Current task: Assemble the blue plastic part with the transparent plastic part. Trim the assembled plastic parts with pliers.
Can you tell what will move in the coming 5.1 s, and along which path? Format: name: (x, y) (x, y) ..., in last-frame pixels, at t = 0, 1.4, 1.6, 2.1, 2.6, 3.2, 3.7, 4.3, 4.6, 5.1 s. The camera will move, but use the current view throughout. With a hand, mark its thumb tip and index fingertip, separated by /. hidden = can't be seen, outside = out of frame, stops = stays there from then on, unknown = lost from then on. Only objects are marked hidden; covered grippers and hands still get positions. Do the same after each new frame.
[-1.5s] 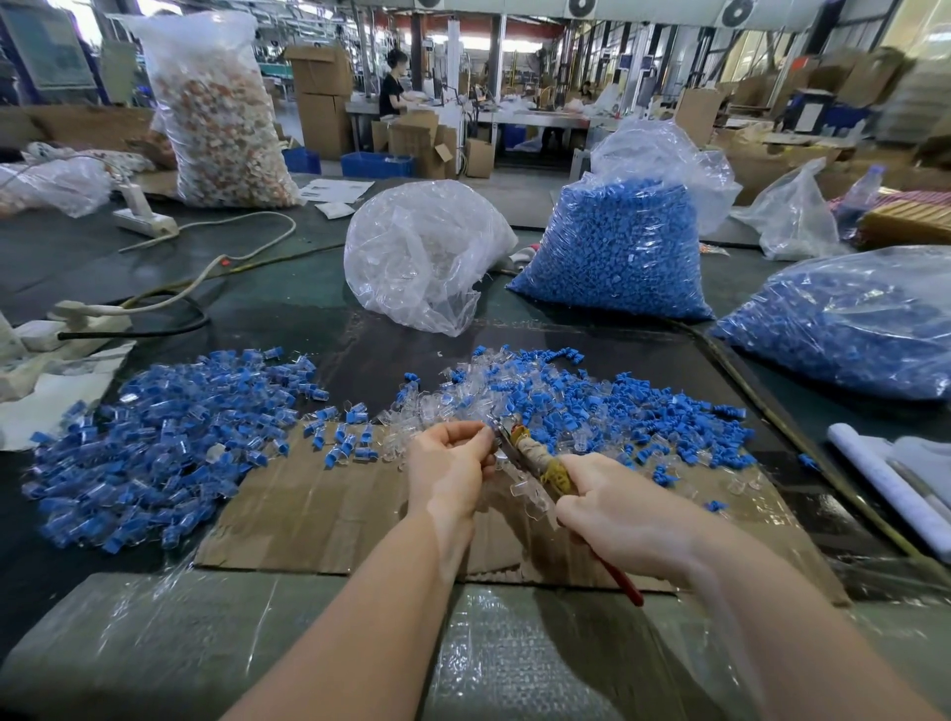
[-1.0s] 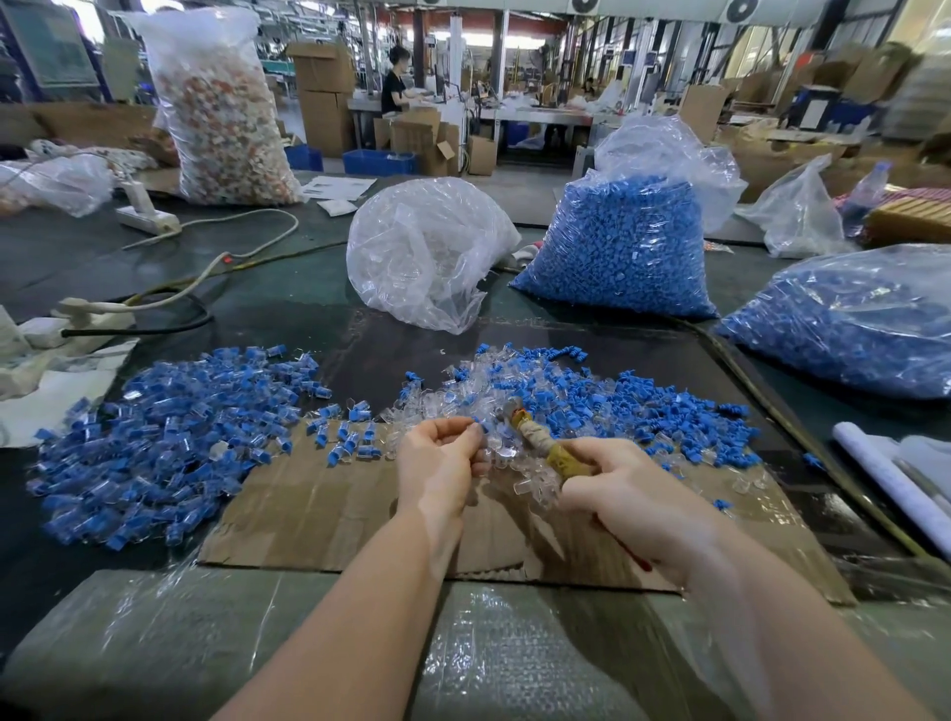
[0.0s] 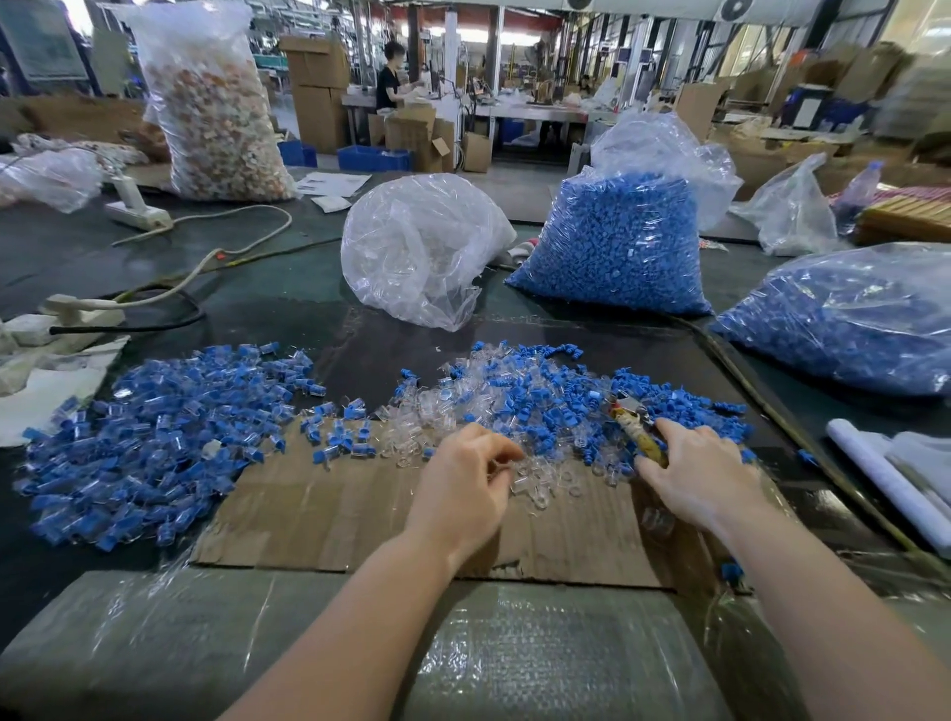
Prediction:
pliers with red and taped handles: (651, 446) (677, 457) (677, 457) (677, 457) (677, 457) (677, 457) (677, 457) (630, 426) (564, 463) (559, 474)
small blue plastic part: hidden (546, 455) (540, 458) (520, 472) (520, 474) (520, 478) (516, 474) (503, 435) (499, 419) (495, 425)
small transparent plastic part: hidden (515, 455) (505, 453) (510, 461) (513, 464) (516, 469) (512, 467) (503, 447) (501, 436) (493, 438)
left hand: (513, 459)/(525, 444) (513, 456)/(518, 448) (503, 463)/(515, 444) (508, 465)/(517, 457) (511, 467)/(523, 461) (512, 468)/(524, 465) (511, 467)/(515, 464) (499, 438)/(498, 430) (494, 425)/(493, 418) (486, 430)/(486, 426)
right hand: (632, 449)/(656, 424) (558, 464)/(549, 447) (549, 466)/(548, 462) (527, 479)/(538, 491) (516, 482)/(531, 477) (512, 488)/(520, 472) (623, 418)/(660, 409) (617, 434)/(635, 447) (552, 476)/(575, 496) (557, 500)/(563, 504)

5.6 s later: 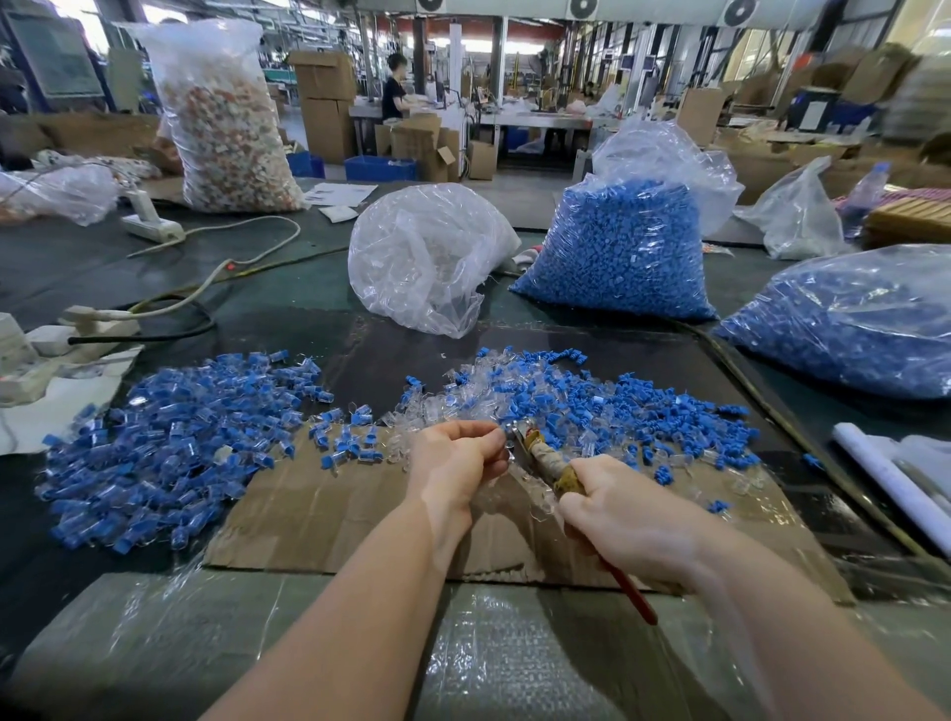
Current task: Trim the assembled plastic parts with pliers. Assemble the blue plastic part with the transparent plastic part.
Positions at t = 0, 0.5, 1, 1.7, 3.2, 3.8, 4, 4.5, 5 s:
pliers with red and taped handles: (568, 482) (607, 444) (654, 453) (698, 476) stops
left hand: (498, 439)/(499, 433) (396, 422)/(403, 411) (382, 426)/(387, 410) (469, 446)/(467, 431) (365, 428)/(370, 412) (548, 486)/(549, 470) (538, 478)/(540, 470) (526, 463)/(527, 450) (517, 461)/(522, 442)
right hand: (550, 486)/(564, 506) (586, 470)/(589, 450) (634, 455)/(660, 426) (594, 435)/(588, 411) (618, 444)/(609, 446) (596, 451)/(598, 450) (590, 452)/(591, 451) (615, 434)/(596, 429) (551, 402)/(551, 406)

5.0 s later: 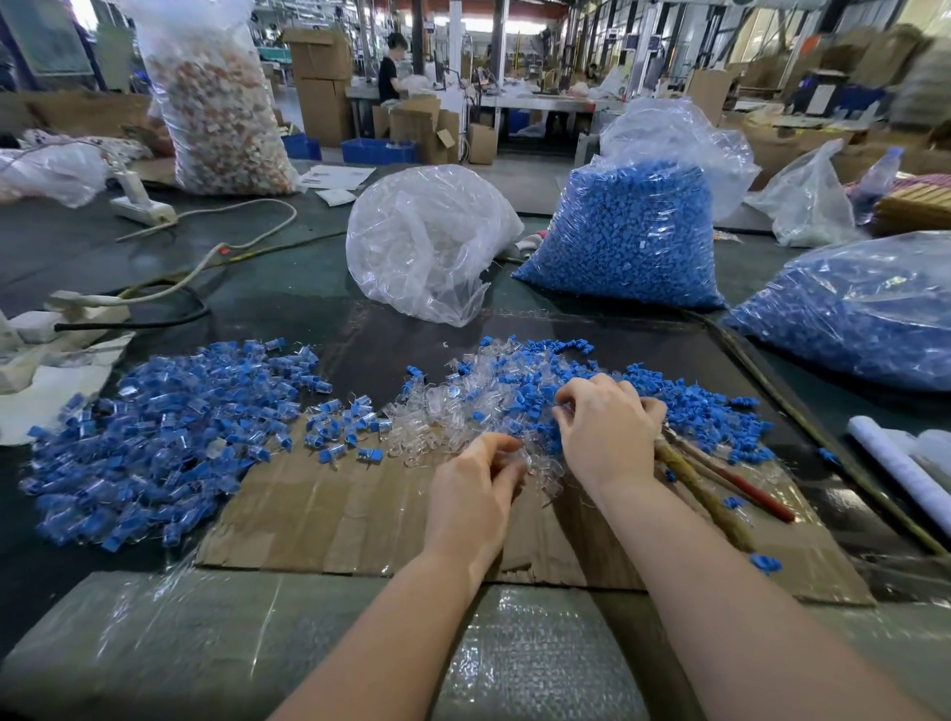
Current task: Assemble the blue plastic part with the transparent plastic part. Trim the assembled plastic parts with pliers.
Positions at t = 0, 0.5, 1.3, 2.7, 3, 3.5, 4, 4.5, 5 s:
pliers with red and taped handles: (701, 473) (701, 473) (701, 473) (686, 461) (685, 454) (588, 475) (581, 479) (588, 476) (588, 488)
small blue plastic part: hidden hidden (532, 469) (529, 468) (529, 463) (513, 418) (509, 419) (514, 416) (516, 427)
small transparent plastic part: hidden hidden (524, 466) (523, 462) (523, 458) (510, 436) stops
left hand: (524, 455)/(529, 435) (524, 458)/(531, 457) (523, 468)/(528, 461) (520, 464)/(524, 459) (520, 460)/(522, 454) (505, 422)/(507, 417) (500, 424)/(501, 422) (507, 417)/(508, 417) (511, 427)/(513, 429)
right hand: (559, 393)/(558, 398) (578, 412)/(574, 417) (536, 473)/(546, 488) (649, 477)/(698, 468) (675, 472)/(705, 471) (569, 500)/(585, 509) (582, 521)/(578, 507) (585, 520)/(584, 504) (581, 513)/(579, 514)

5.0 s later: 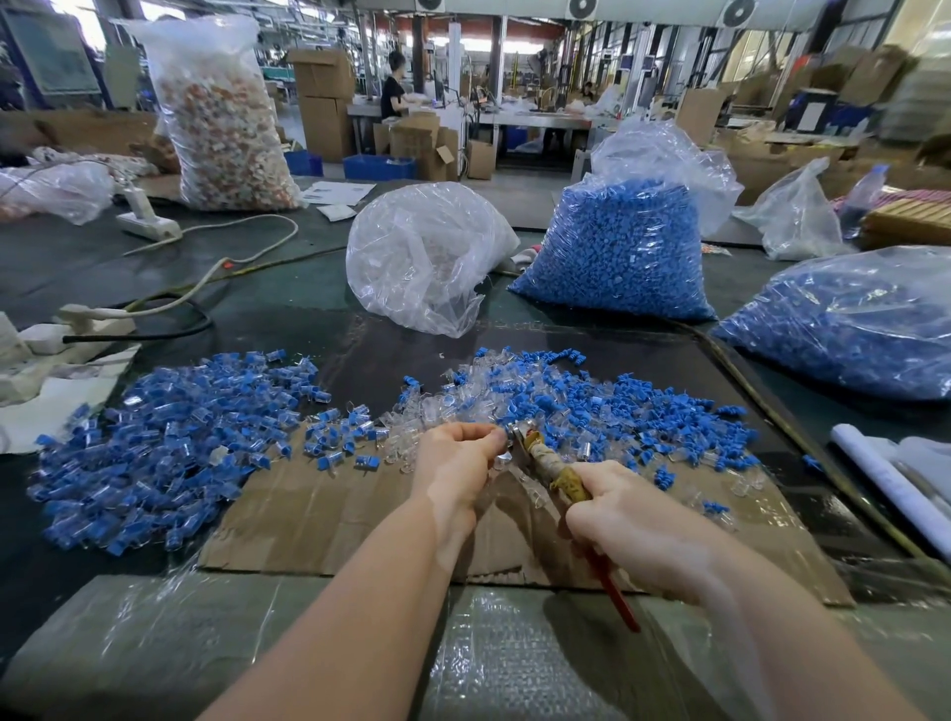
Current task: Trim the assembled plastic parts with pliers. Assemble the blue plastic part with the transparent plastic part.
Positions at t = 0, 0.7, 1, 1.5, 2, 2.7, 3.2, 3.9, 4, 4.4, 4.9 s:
pliers with red and taped handles: (568, 488) (645, 448) (653, 458) (668, 463) (675, 469) stops
left hand: (503, 435)/(505, 436) (354, 407)/(360, 401) (378, 417)/(379, 400) (491, 446)/(489, 423) (490, 452)/(488, 431) (519, 468)/(517, 445) (520, 475)/(523, 439) (517, 473)/(510, 448) (515, 470)/(506, 440) (505, 467)/(519, 447) (504, 469)/(508, 454)
right hand: (569, 517)/(566, 516) (633, 473)/(640, 413) (628, 467)/(661, 423) (602, 438)/(618, 403) (564, 414)/(551, 411) (514, 444)/(513, 445) (517, 449)/(509, 447) (515, 447)/(510, 460) (518, 454)/(510, 449) (524, 477)/(526, 479) (509, 460)/(516, 474)

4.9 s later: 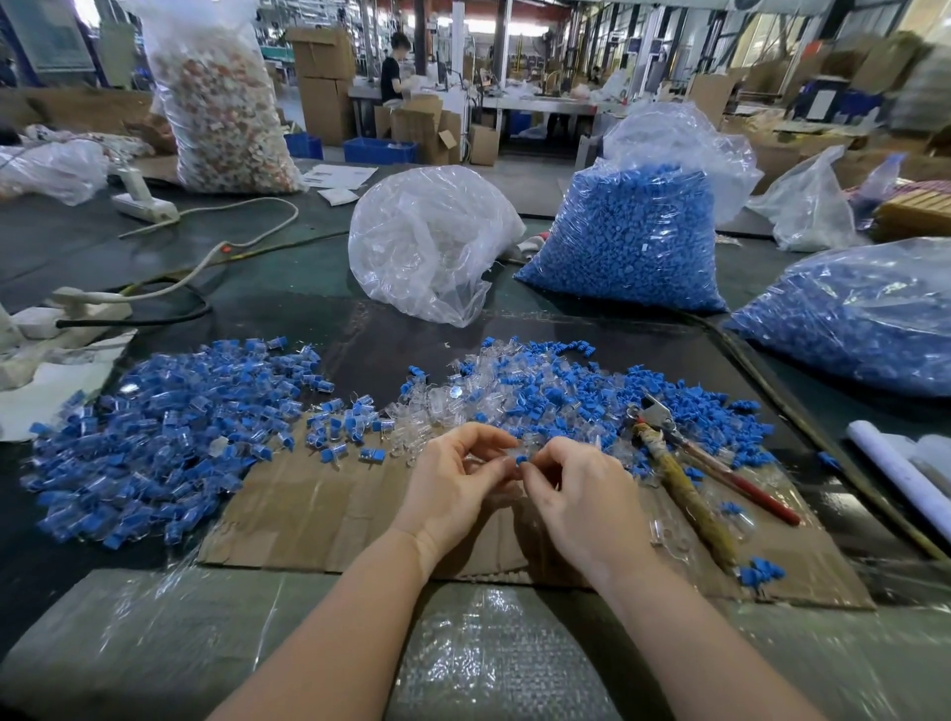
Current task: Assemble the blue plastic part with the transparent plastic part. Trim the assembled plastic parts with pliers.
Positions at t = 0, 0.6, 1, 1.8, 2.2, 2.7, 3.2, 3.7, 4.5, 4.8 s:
pliers with red and taped handles: (695, 468) (695, 468) (695, 468) (666, 438) (579, 469) (577, 470) (581, 479) (630, 449) (671, 449) (668, 449)
small blue plastic part: (520, 459) (520, 462) (522, 464) (514, 438) (508, 419) (506, 416) (510, 421) hidden hidden hidden
small transparent plastic part: (514, 453) (516, 456) (517, 457) (510, 441) (504, 431) (502, 429) (506, 432) hidden hidden hidden
left hand: (514, 463)/(519, 448) (513, 460)/(524, 450) (518, 462)/(521, 455) (506, 442)/(507, 435) (498, 422)/(499, 412) (494, 417)/(495, 411) (499, 423)/(500, 414) (394, 402)/(402, 395) (409, 422)/(393, 415) (444, 405)/(434, 402)
right hand: (520, 454)/(527, 469) (517, 465)/(517, 457) (550, 445)/(559, 423) (655, 437)/(675, 434) (572, 502)/(581, 503) (581, 513)/(580, 498) (578, 497)/(580, 494) (611, 479)/(612, 450) (644, 449)/(674, 420) (639, 452)/(672, 419)

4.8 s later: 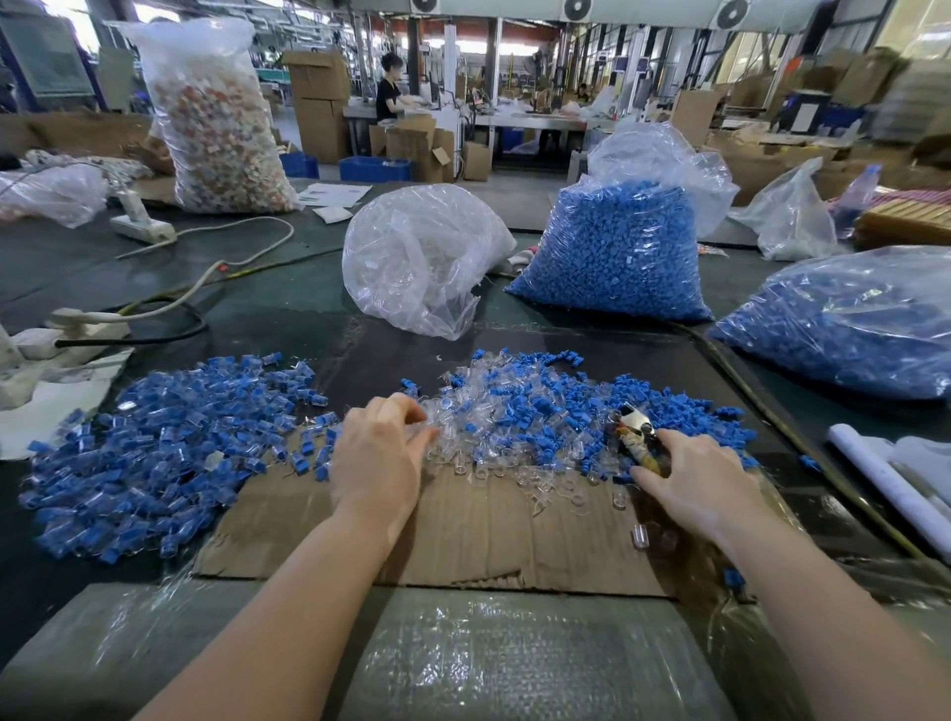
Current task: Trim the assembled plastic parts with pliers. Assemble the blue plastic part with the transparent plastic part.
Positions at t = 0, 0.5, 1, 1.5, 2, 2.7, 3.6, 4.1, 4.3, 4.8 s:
pliers with red and taped handles: (649, 455) (679, 471) (679, 471) (679, 471) (679, 471) (679, 471) (679, 471) (679, 471) (671, 466) (654, 463)
small blue plastic part: hidden hidden hidden hidden (545, 455) (527, 464) (518, 476) (519, 474) stops
left hand: (434, 416)/(424, 413) (528, 465)/(516, 449) (513, 460)/(520, 447) (516, 460)/(518, 461) (509, 466)/(520, 455) (508, 468)/(515, 466) (506, 466)/(519, 464) (514, 474)/(517, 466) (512, 474)/(514, 466) (508, 466)/(509, 461)
right hand: (624, 458)/(656, 426) (587, 418)/(584, 402) (552, 397)/(529, 383) (556, 407)/(548, 404) (558, 458)/(548, 446) (535, 472)/(532, 471) (504, 478)/(507, 468) (526, 479)/(528, 448) (606, 435)/(630, 412) (647, 490)/(670, 469)

